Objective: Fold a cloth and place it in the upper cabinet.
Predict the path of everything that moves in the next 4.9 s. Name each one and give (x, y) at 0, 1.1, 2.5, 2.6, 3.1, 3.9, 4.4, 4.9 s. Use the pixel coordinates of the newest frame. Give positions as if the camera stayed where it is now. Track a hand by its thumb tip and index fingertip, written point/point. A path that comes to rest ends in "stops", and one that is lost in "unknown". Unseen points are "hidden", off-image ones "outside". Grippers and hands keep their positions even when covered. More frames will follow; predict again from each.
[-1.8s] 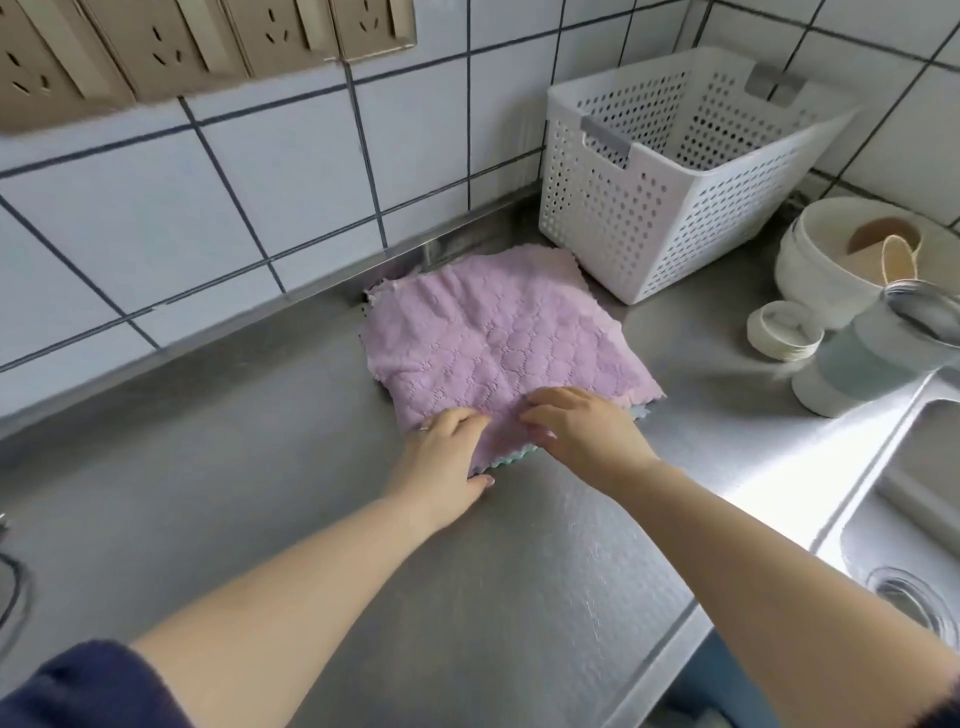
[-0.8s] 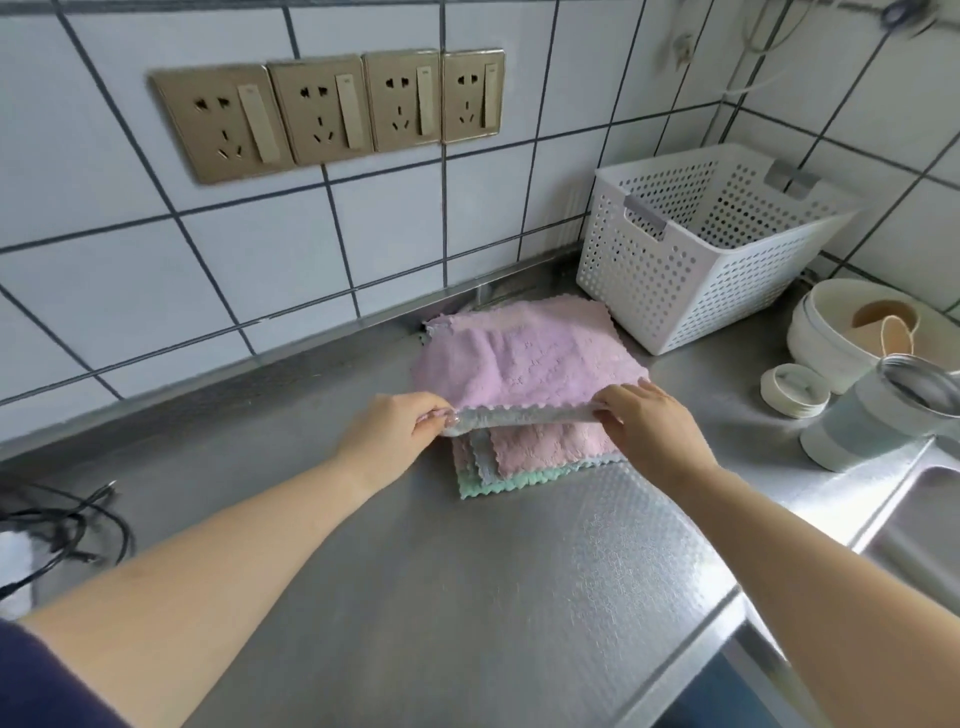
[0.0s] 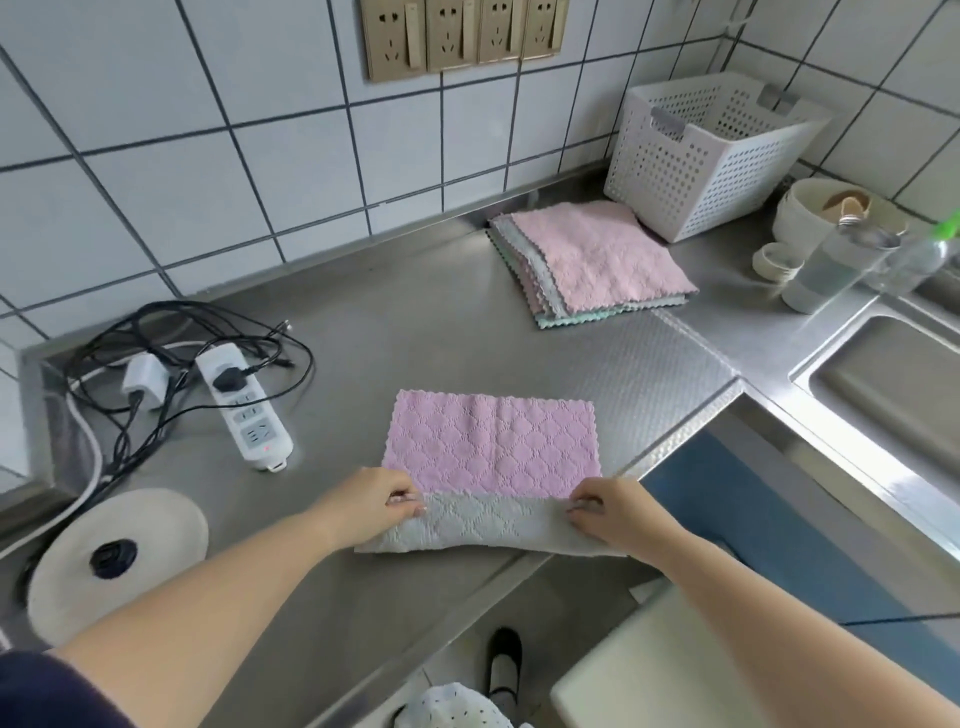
purple and gray cloth: (490, 473) (497, 449) (493, 448) (492, 440) (485, 455) (490, 498) (482, 456) (485, 426)
left hand: (424, 504)/(404, 514) (401, 422)/(390, 433) (450, 475)/(440, 443) (483, 502)/(488, 474) (473, 504)/(475, 508) (427, 574)/(450, 562) (435, 525)/(457, 511) (458, 430)/(419, 384)
right hand: (570, 507)/(570, 504) (578, 415)/(577, 416) (534, 443)/(543, 415) (526, 430)/(523, 413) (512, 416)/(506, 414) (579, 570)/(535, 539) (543, 496)/(545, 505) (522, 401)/(528, 425)

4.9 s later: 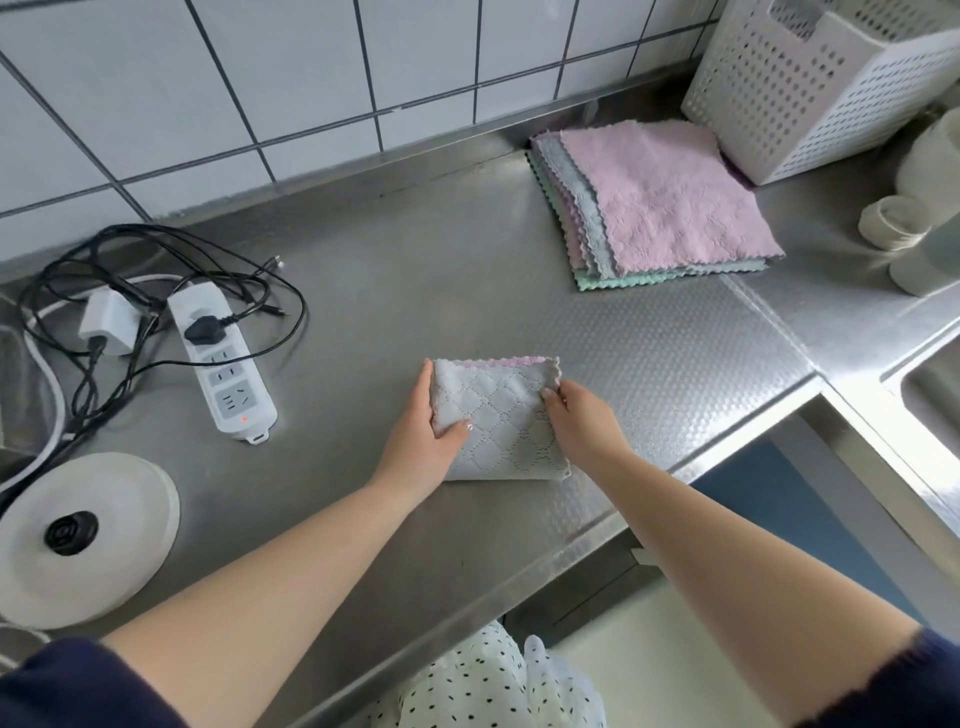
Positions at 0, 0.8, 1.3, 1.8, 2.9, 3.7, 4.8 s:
purple and gray cloth: (499, 420) (498, 418) (496, 413) (498, 411) (485, 414) (537, 454) hidden
left hand: (468, 418)/(426, 356) (452, 364)/(447, 368) (448, 353)/(444, 352) (511, 414)/(503, 366) (439, 373)/(412, 356) (519, 418)/(511, 395) unknown
right hand: (548, 386)/(551, 414) (544, 362)/(543, 361) (543, 349)/(546, 355) (499, 376)/(505, 345) (493, 408)/(518, 360) (579, 447)/(575, 436) unknown

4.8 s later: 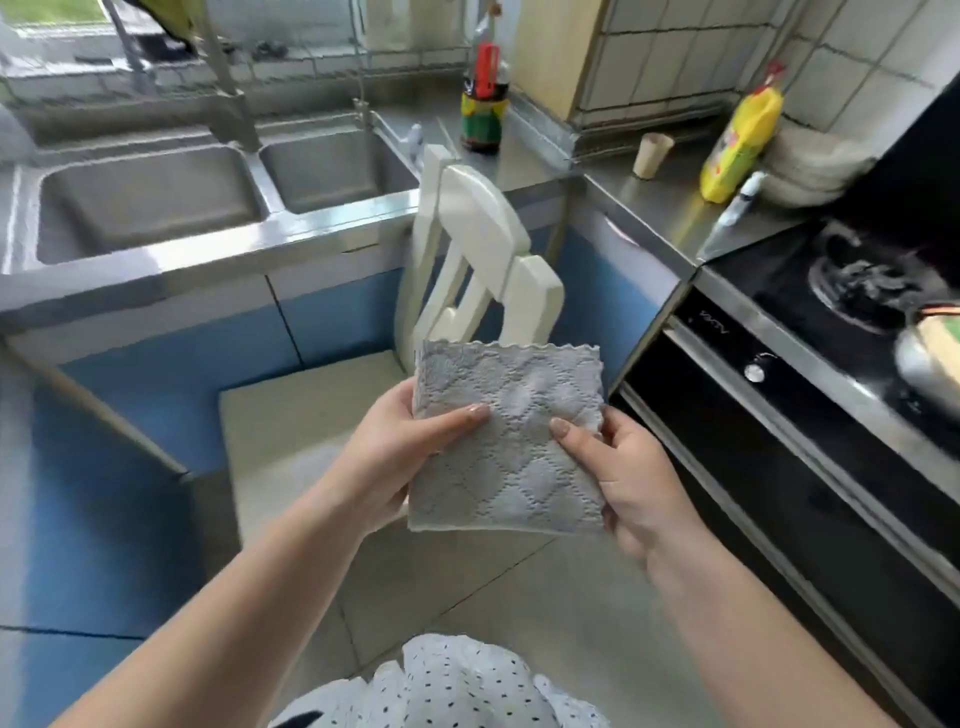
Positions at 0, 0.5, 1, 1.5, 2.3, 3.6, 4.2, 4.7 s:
purple and gray cloth: (507, 437) outside outside outside hidden hidden hidden hidden
left hand: (489, 412)/(484, 385) outside outside outside unknown
right hand: (550, 428)/(549, 407) outside outside outside unknown

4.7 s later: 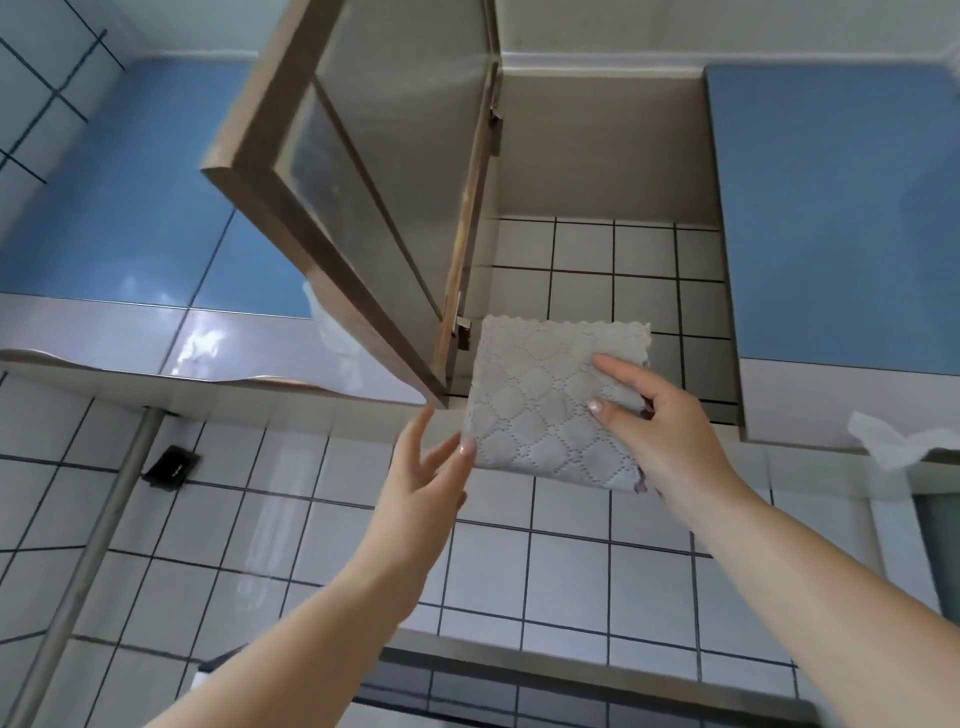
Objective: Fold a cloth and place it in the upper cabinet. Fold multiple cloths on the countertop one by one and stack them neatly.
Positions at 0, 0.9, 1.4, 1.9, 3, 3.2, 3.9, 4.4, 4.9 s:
purple and gray cloth: (555, 401) (566, 352) (558, 399) (561, 401) hidden hidden hidden hidden hidden
left hand: (473, 436)/(439, 391) (565, 380)/(528, 327) (548, 383)/(514, 399) (562, 395)/(549, 406) (557, 400)/(548, 360) (550, 425)/(537, 391) (377, 648)/(374, 565) outside unknown
right hand: (590, 400)/(593, 355) (586, 382)/(582, 351) (570, 398)/(565, 399) (570, 391)/(568, 401) (589, 384)/(591, 344) (579, 419)/(583, 372) (439, 646)/(441, 547) outside unknown

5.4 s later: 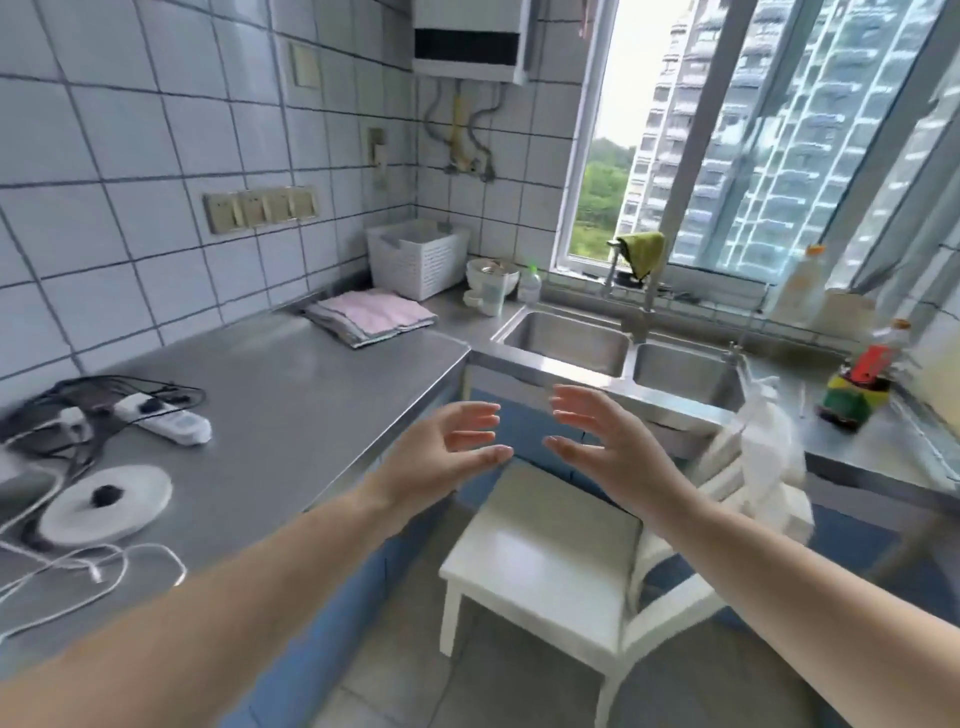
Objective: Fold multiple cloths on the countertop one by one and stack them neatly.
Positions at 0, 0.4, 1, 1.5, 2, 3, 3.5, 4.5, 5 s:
pink and green cloth: (375, 309) (375, 309) (375, 309) (375, 309) (375, 309) (364, 313) (368, 307) (396, 373) (380, 376)
left hand: (519, 452)/(505, 408) (337, 431)/(322, 404) (344, 350)/(335, 333) (341, 317)/(334, 306) (356, 311)/(349, 302) (366, 322)/(365, 327) (362, 314)/(367, 316) (372, 374)/(356, 362) (347, 366)/(325, 354)
right hand: (541, 443)/(548, 389) (370, 429)/(367, 393) (362, 347)/(358, 330) (364, 311)/(364, 298) (383, 307)/(378, 298) (375, 317)/(372, 318) (408, 303)/(398, 303) (434, 340)/(432, 335) (406, 335)/(409, 334)

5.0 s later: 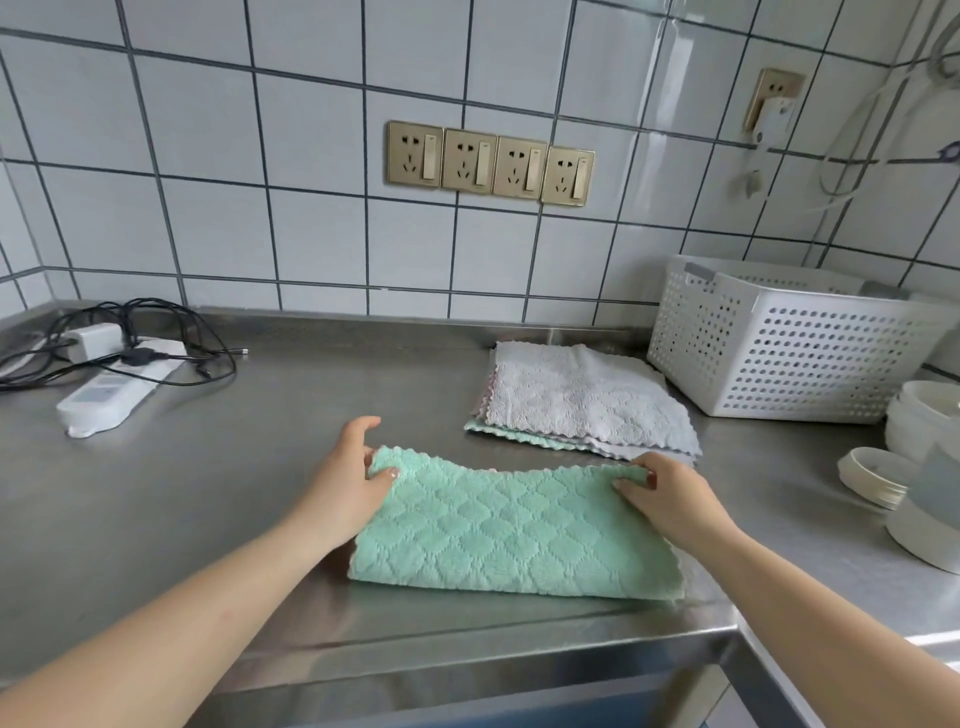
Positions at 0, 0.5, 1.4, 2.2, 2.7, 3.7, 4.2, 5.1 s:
pink and green cloth: (514, 528) (511, 524) (505, 520) (492, 559) (446, 607) (444, 499) (445, 520) (437, 512)
left hand: (396, 462)/(377, 412) (400, 462)/(386, 406) (445, 521)/(431, 478) (413, 596)/(423, 592) (358, 571)/(392, 556) (384, 506)/(385, 493) (399, 517)/(400, 481) (419, 504)/(421, 465)
right hand: (615, 477)/(627, 480) (617, 461)/(622, 443) (550, 517)/(564, 475) (510, 499)/(506, 496) (516, 568)/(495, 553) (501, 491)/(503, 522) (503, 492)/(479, 462) (447, 504)/(441, 467)

